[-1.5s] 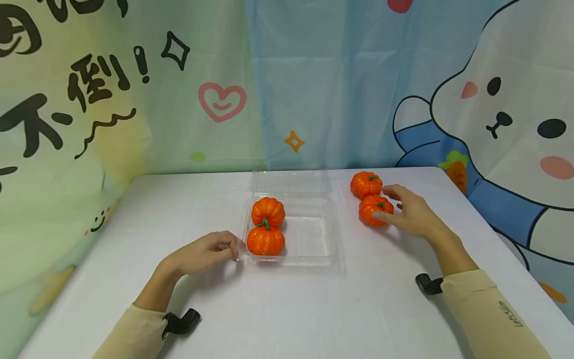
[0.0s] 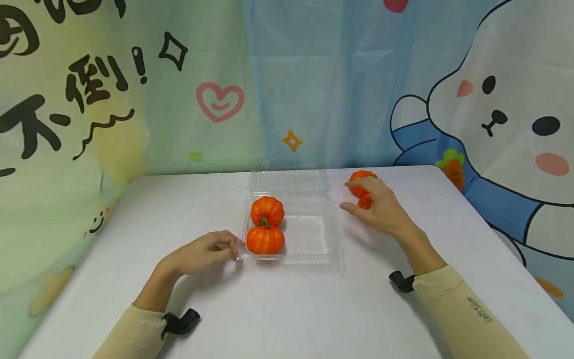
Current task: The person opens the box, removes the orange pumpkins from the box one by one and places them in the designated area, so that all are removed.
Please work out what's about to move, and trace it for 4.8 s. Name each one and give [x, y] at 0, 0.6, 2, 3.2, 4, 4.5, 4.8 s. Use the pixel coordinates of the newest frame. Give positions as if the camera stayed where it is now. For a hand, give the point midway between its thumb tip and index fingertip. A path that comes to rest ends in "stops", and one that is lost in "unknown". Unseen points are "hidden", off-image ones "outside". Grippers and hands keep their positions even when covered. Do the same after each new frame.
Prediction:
small orange pumpkin: [267, 211] [267, 211] [267, 211] [279, 215] [292, 209] [302, 204] [309, 201]
right hand: [351, 196] [331, 196] [287, 205] [288, 215] [300, 210] [310, 205] [317, 202]

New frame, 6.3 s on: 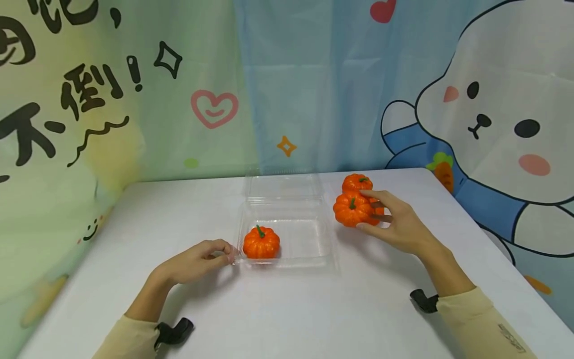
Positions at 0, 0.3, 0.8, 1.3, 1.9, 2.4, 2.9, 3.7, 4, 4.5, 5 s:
small orange pumpkin: [352, 208] [365, 215] [373, 226] [375, 237] [380, 238] stops
right hand: [365, 210] [375, 216] [386, 225] [388, 234] [393, 235] [392, 225] [388, 215] [358, 211] [346, 209] [325, 209] [307, 210]

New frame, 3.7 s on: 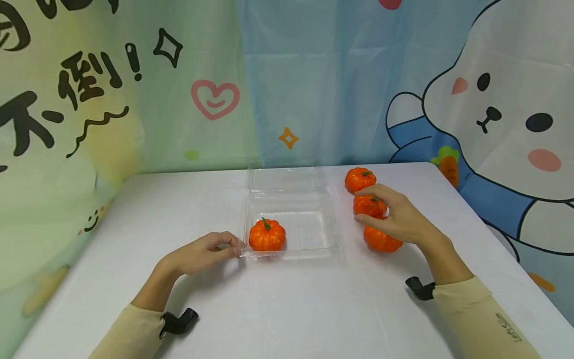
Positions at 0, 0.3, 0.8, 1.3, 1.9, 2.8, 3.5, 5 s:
small orange pumpkin: [267, 235] [267, 235] [267, 235] [267, 235] [267, 235] [267, 235] [267, 237] [310, 221]
right hand: [361, 206] [349, 205] [328, 204] [309, 205] [293, 214] [280, 226] [277, 233] [316, 219]

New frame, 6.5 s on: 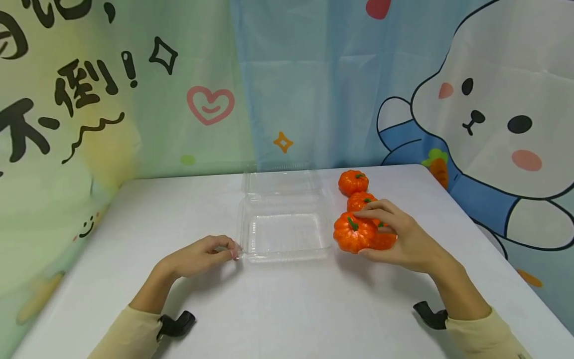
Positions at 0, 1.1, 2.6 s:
small orange pumpkin: [354, 232] [376, 244] [391, 269]
right hand: [364, 234] [382, 244] [396, 264]

